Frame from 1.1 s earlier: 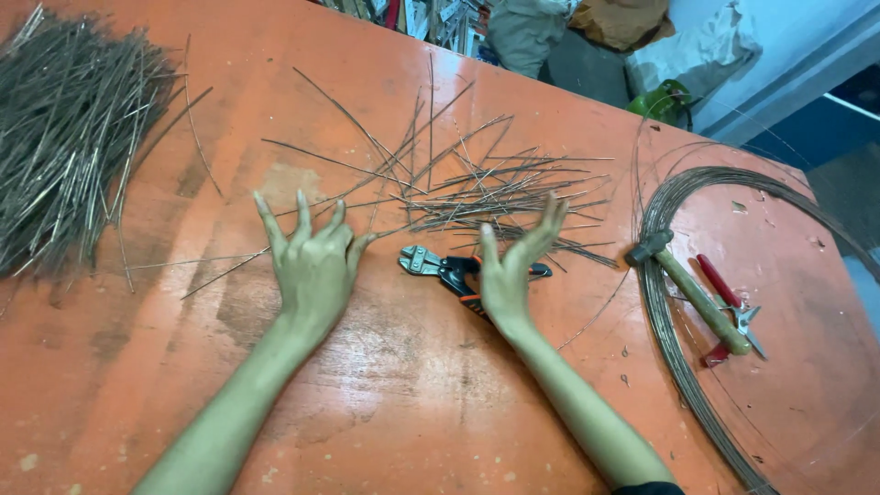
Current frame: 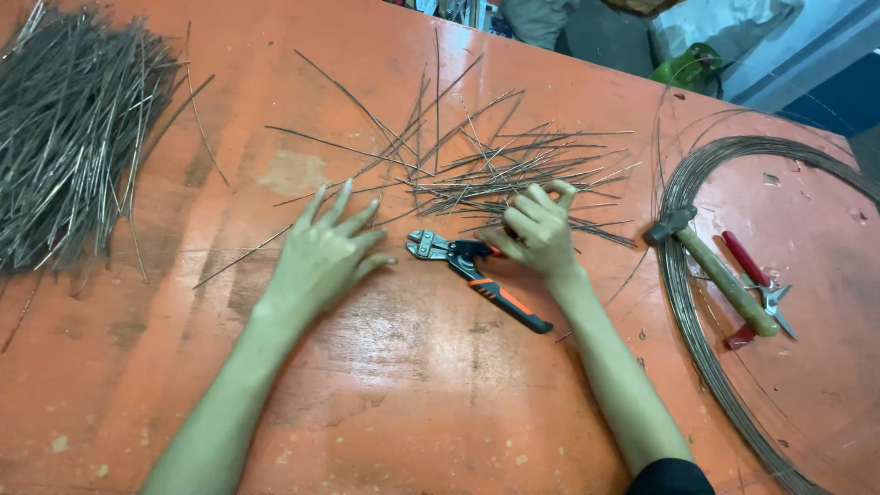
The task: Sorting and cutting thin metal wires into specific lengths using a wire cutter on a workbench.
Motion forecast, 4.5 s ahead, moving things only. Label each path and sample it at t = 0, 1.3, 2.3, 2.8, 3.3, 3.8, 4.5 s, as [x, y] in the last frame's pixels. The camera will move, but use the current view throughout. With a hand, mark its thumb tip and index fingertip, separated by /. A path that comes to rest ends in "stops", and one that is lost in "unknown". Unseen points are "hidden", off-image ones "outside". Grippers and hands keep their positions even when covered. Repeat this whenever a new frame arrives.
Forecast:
single thin straight wire: hidden [275, 272] [267, 264] [264, 260] [264, 261] [273, 262] [263, 253]
left hand: [392, 259]/[385, 232] [410, 249]/[398, 242] [403, 247]/[383, 247] [408, 249]/[393, 251] [409, 246]/[392, 249] [405, 246]/[394, 223] [392, 240]/[377, 203]
right hand: [474, 230]/[513, 233] [441, 239]/[495, 161] [444, 239]/[459, 218] [434, 248]/[476, 164] [434, 247]/[472, 186] [434, 244]/[476, 203] [481, 325]/[512, 246]

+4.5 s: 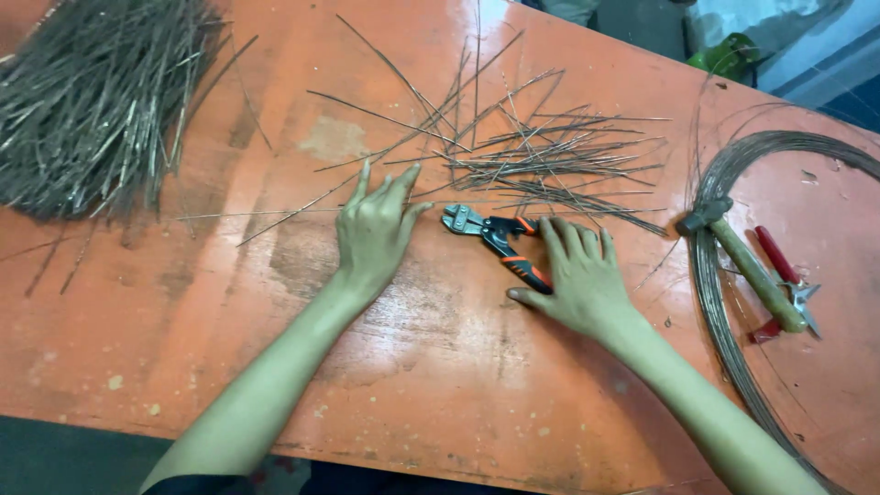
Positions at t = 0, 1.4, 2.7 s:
single thin straight wire: [305, 210] [289, 198] [324, 194]
left hand: [429, 206]/[417, 168] [429, 188]/[392, 195] [425, 186]/[378, 215]
right hand: [508, 297]/[543, 222] [494, 208]/[505, 185] [470, 186]/[560, 117]

